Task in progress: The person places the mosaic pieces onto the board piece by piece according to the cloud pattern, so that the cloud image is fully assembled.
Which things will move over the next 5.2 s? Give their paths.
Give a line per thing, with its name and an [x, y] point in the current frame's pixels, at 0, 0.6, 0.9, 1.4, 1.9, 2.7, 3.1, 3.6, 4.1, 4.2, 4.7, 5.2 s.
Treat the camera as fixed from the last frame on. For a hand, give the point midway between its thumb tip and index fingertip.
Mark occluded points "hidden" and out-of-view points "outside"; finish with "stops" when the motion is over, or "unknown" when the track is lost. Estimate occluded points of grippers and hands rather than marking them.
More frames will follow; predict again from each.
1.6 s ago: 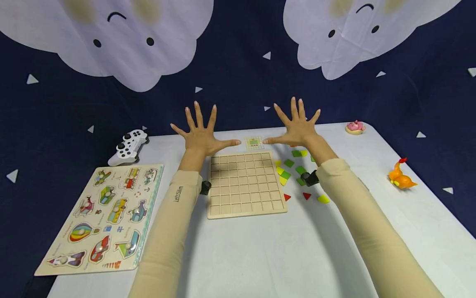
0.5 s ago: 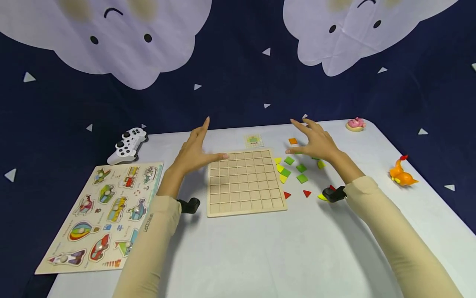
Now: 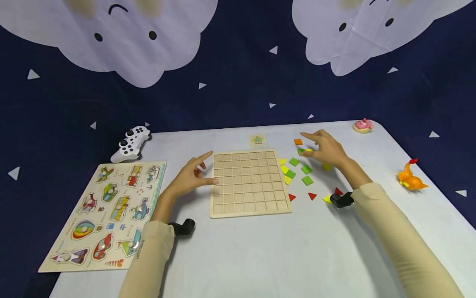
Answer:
orange square tile: [298, 142] [298, 142] [298, 142] [298, 142] [299, 145] [274, 149] [252, 159] [244, 164] stops
left hand: [216, 166] [215, 180] stops
right hand: [302, 144] [308, 143] [305, 143] [301, 143] [302, 146] [277, 152] [255, 162] [246, 166] [246, 166] [247, 166] [264, 156] [284, 164]

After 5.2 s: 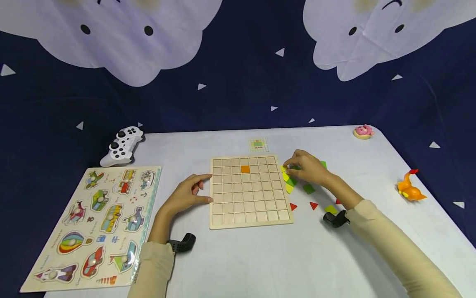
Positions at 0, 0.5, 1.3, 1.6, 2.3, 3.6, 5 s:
yellow quarter-circle tile: [286, 176] [286, 176] [286, 177] [285, 178] [287, 175] [286, 176] [244, 169]
right hand: [286, 170] [285, 170] [286, 178] [287, 179] [289, 177] [290, 177] [248, 171]

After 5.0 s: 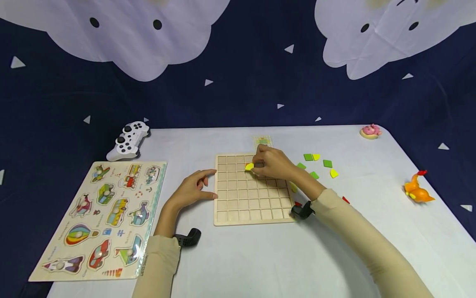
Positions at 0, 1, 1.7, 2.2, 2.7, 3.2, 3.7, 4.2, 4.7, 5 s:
yellow quarter-circle tile: [294, 188] [294, 188] [294, 188] [294, 188] [296, 189] [296, 190] [300, 188] [279, 181] [261, 180] [252, 178]
right hand: [253, 168] [243, 168] [284, 180] [295, 188] [296, 191] [300, 192] [303, 191] [283, 185] [264, 182] [255, 180]

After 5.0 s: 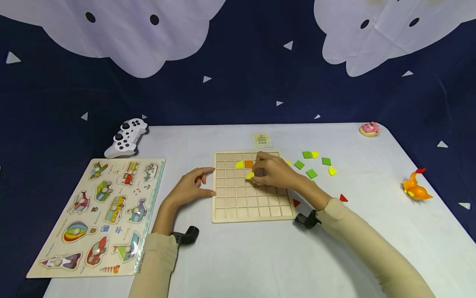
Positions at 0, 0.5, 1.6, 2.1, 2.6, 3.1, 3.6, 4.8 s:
yellow quarter-circle tile: [250, 175] [236, 172] [230, 173] stops
right hand: [253, 178] [240, 174] [231, 174] [232, 174] [278, 159] [321, 163] [336, 172] [334, 173]

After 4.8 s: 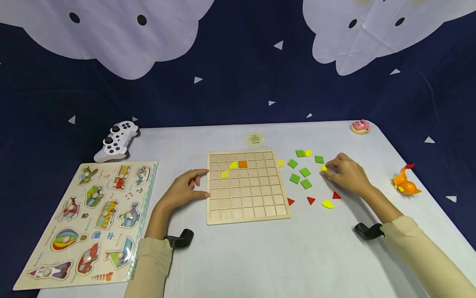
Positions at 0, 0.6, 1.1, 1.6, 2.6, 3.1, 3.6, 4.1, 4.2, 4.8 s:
yellow quarter-circle tile: [324, 168] [324, 168] [324, 169] [325, 170] [287, 168] [260, 172] [239, 180] [225, 182] stops
right hand: [327, 171] [327, 170] [329, 171] [331, 173] [291, 172] [263, 176] [243, 183] [229, 185] stops

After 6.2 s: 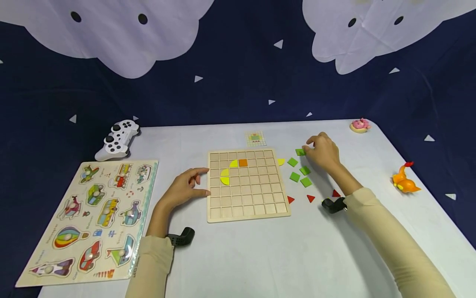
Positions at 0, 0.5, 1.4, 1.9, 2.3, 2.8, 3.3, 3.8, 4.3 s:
yellow quarter-circle tile: [308, 151] [308, 151] [307, 148] [307, 150] [307, 151] [283, 154] [257, 161] [251, 162] [251, 162]
right hand: [306, 146] [312, 151] [308, 150] [310, 151] [309, 152] [285, 156] [259, 163] stops

